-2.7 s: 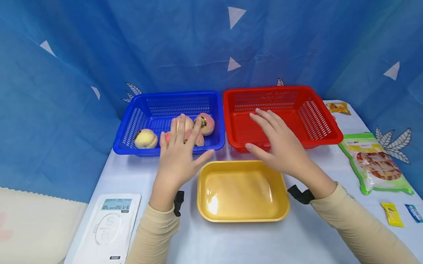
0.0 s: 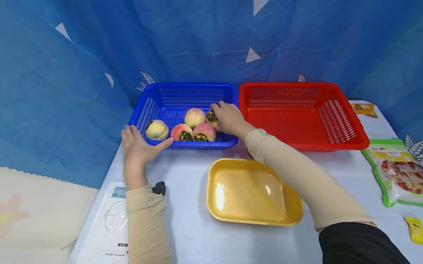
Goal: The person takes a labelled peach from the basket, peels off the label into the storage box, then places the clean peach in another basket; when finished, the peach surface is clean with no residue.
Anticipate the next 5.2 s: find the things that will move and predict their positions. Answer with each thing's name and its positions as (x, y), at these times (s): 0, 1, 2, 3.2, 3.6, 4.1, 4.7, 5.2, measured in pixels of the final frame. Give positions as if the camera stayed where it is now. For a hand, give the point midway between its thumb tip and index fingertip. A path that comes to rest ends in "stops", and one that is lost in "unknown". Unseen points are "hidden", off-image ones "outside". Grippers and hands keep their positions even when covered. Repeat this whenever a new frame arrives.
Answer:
pink peach: (213, 120) (223, 112) (259, 138) (274, 155) (273, 158) (270, 161) (265, 166) (266, 167)
round black and gold label: (211, 116) (219, 109) (258, 135) (271, 152) (269, 155) (266, 160) (262, 165) (261, 167)
right hand: (212, 116) (218, 111) (253, 137) (268, 154) (266, 157) (262, 162) (257, 166) (257, 167)

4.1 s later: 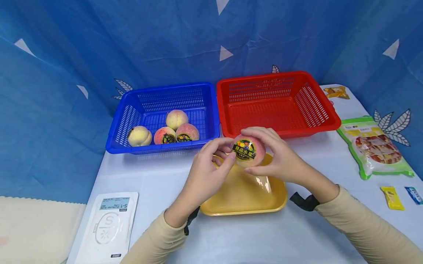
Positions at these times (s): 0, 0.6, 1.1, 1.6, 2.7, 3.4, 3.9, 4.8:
pink peach: (249, 151) (245, 156) (246, 157) (247, 157) (250, 159) (251, 160) (257, 158) (273, 149)
round black and gold label: (245, 150) (241, 155) (241, 157) (243, 156) (245, 159) (245, 162) (244, 167) (252, 185)
left hand: (235, 149) (233, 156) (234, 158) (235, 155) (239, 158) (241, 162) (241, 168) (252, 188)
right hand: (243, 153) (239, 158) (240, 159) (242, 158) (244, 161) (246, 162) (251, 161) (268, 151)

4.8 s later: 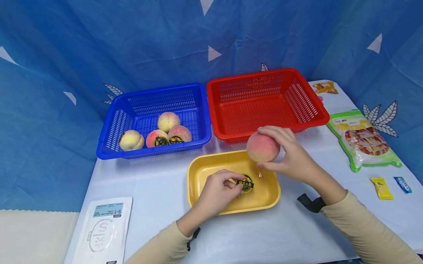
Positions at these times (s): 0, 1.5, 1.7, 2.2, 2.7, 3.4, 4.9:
pink peach: (263, 147) (278, 138) (283, 130) (288, 104) (279, 104) (278, 105) (281, 113)
round black and gold label: (245, 183) (250, 192) stops
left hand: (244, 186) (228, 160) (218, 141) (221, 131) (222, 132) (222, 132) (121, 142)
right hand: (259, 149) (277, 138) (284, 129) (287, 101) (277, 100) (278, 101) (187, 123)

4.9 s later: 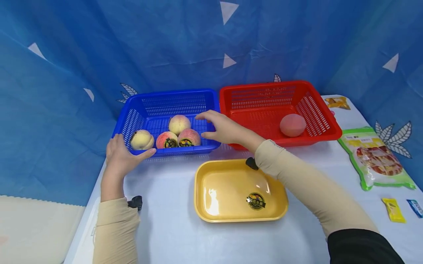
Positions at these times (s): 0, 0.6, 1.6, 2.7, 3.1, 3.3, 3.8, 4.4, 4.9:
mottled pink peach: (189, 139) (187, 138) (189, 136) (219, 122) (229, 126) (230, 130) (233, 135) (234, 139) (235, 139)
round black and gold label: (186, 143) (185, 144) (185, 143) (214, 124) (225, 128) (227, 132) (229, 140) (229, 145) (228, 149)
left hand: (133, 141) (131, 142) (131, 142) (135, 139) (168, 127) (203, 129) (228, 138) (227, 145) (228, 149)
right hand: (198, 127) (185, 137) (184, 136) (216, 123) (227, 127) (229, 131) (230, 136) (229, 143) (231, 142)

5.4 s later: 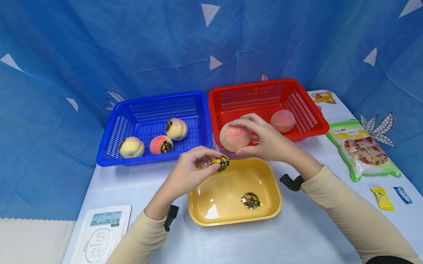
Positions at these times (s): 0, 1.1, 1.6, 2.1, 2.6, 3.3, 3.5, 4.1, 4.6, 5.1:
mottled pink peach: (235, 136) (262, 128) (268, 122) (284, 100) (276, 99) (268, 108) (264, 109) stops
round black and gold label: (221, 163) (248, 203) stops
left hand: (220, 164) (246, 203) (237, 169) (221, 137) (222, 138) (222, 138) (220, 140) (157, 137) (122, 144) (117, 146)
right hand: (233, 140) (261, 130) (269, 122) (284, 95) (276, 93) (269, 101) (268, 98) (231, 107) (185, 124) (170, 127)

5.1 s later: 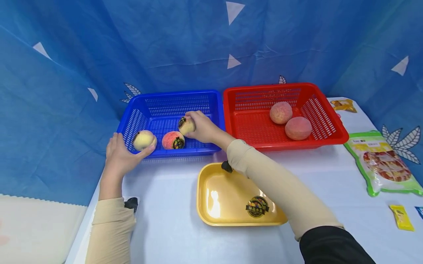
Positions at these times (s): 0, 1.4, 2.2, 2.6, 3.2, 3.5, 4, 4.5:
pale yellow-pink peach: (188, 125) (188, 128) (213, 125) (217, 130) (218, 132) (218, 133) (221, 133) (226, 133)
round black and gold label: (182, 122) (184, 129) (212, 126) (216, 132) (216, 136) (216, 137) (218, 138) (224, 139)
left hand: (132, 139) (132, 139) (149, 135) (203, 132) (213, 135) (213, 136) (212, 138) (218, 141)
right hand: (184, 124) (183, 126) (210, 123) (215, 129) (214, 132) (215, 133) (216, 134) (223, 132)

